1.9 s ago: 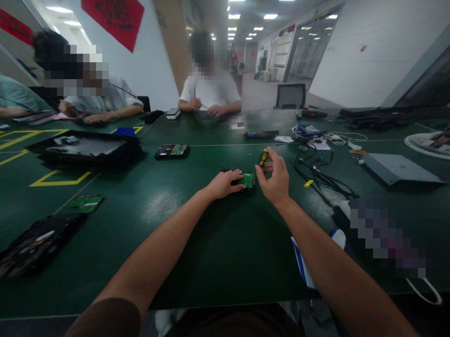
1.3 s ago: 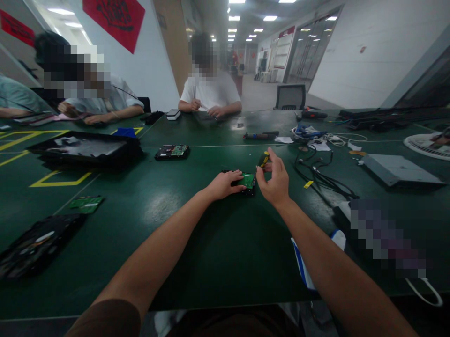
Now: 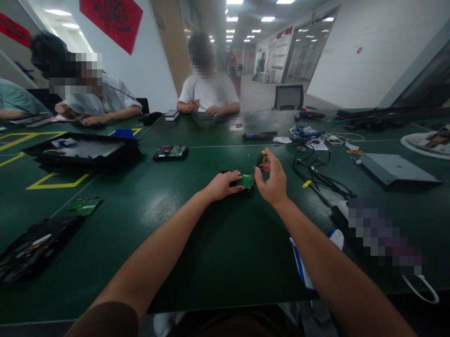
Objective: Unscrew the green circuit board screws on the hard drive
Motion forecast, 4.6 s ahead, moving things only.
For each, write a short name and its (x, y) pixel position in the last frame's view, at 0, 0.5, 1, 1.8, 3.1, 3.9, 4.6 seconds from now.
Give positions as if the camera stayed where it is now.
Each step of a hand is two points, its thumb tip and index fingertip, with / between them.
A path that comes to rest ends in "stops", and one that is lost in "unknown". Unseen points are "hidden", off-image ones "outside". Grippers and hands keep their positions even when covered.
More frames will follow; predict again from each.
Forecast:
black and yellow screwdriver: (261, 160) (261, 162) (259, 162) (261, 161) (262, 162) (259, 162) (280, 168)
right hand: (258, 168)/(266, 148) (257, 168)/(266, 148) (258, 169)/(267, 148) (259, 167)/(267, 147) (258, 167)/(267, 149) (256, 168)/(264, 148) (278, 161)/(283, 153)

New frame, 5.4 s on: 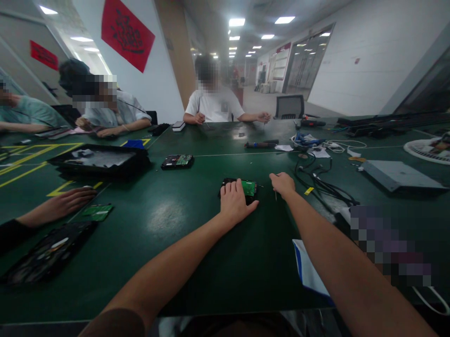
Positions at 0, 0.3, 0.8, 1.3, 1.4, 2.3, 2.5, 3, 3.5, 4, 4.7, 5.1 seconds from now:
black and yellow screwdriver: (276, 188) (275, 189) (280, 188) (272, 185) (271, 186) (270, 185) (259, 185) (258, 181) (257, 176) (256, 172) (260, 174) (257, 170)
left hand: (259, 200)/(243, 178) (244, 206)/(240, 182) (236, 206)/(226, 188) (235, 202)/(232, 182) (237, 203)/(231, 182) (239, 199)/(236, 183) (238, 199)/(236, 184) (238, 200)/(235, 184) (238, 200)/(236, 184) (239, 200)/(236, 185) (241, 204)/(240, 186) (240, 204)/(238, 182)
right hand: (272, 175)/(274, 177) (274, 175)/(276, 176) (279, 173)/(278, 173) (264, 186)/(264, 185) (264, 186)/(264, 187) (263, 184)/(263, 185) (250, 183)/(250, 185) (241, 185)/(241, 187) (240, 185)/(239, 186) (252, 172)/(249, 163) (254, 174)/(254, 165) (251, 170)/(252, 161)

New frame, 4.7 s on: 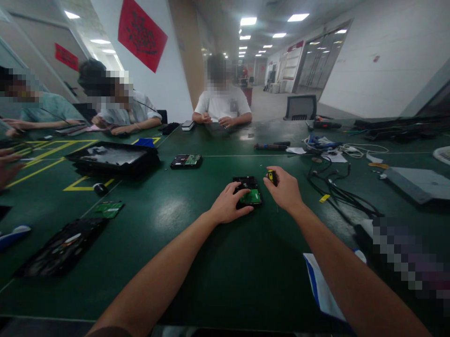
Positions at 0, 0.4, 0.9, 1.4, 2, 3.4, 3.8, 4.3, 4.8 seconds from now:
black and yellow screwdriver: (272, 179) (270, 174) (268, 170) (251, 169) (236, 163) (247, 172) (252, 176) (258, 172) (259, 170)
left hand: (251, 209)/(250, 190) (251, 209)/(248, 185) (251, 208)/(246, 186) (255, 182)/(252, 161) (240, 169)/(238, 150) (253, 176)/(248, 160) (251, 185)/(248, 166) (247, 210)/(243, 184) (244, 212)/(244, 186)
right hand: (266, 178)/(266, 168) (263, 174)/(264, 165) (262, 172)/(266, 162) (249, 168)/(251, 161) (254, 204)/(256, 180) (254, 190)/(250, 186) (257, 187)/(254, 186) (260, 185)/(259, 180) (260, 183)/(260, 173)

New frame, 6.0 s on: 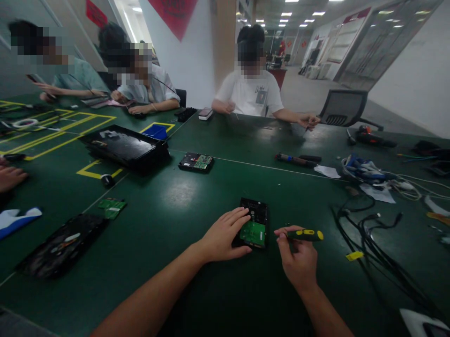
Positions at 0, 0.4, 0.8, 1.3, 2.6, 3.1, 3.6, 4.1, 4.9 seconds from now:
black and yellow screwdriver: (302, 235) (302, 238) (301, 230) (303, 232) (278, 215) (274, 221) (271, 223) (271, 222) (268, 225)
hard drive with green circuit board: (253, 224) (253, 227) (254, 232) stops
left hand: (250, 252)/(254, 216) (251, 254)/(254, 217) (253, 259)/(256, 218) (254, 264)/(254, 222) (251, 255)/(251, 224) stops
right hand: (282, 233)/(280, 232) (281, 234)/(278, 233) (282, 230)/(285, 225) (286, 231)/(288, 224) (269, 216)/(273, 204) (267, 223)/(267, 216) (266, 224)/(265, 217) (266, 223)/(265, 215) (265, 230)/(260, 220)

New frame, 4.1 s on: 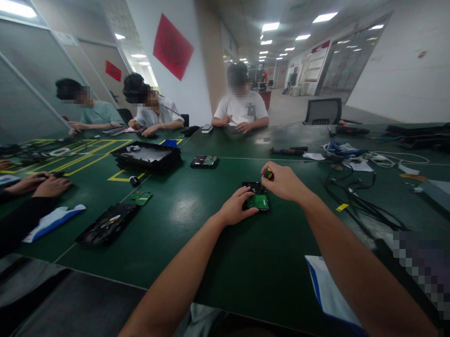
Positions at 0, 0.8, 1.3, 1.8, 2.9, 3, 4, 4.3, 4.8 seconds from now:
black and yellow screwdriver: (267, 177) (265, 177) (264, 177) (260, 181) stops
right hand: (264, 178)/(262, 174) (264, 181)/(259, 176) (261, 171)/(259, 175) (262, 169)/(256, 172) (262, 169)/(259, 171) (262, 170)/(257, 173) (260, 172)/(260, 175) stops

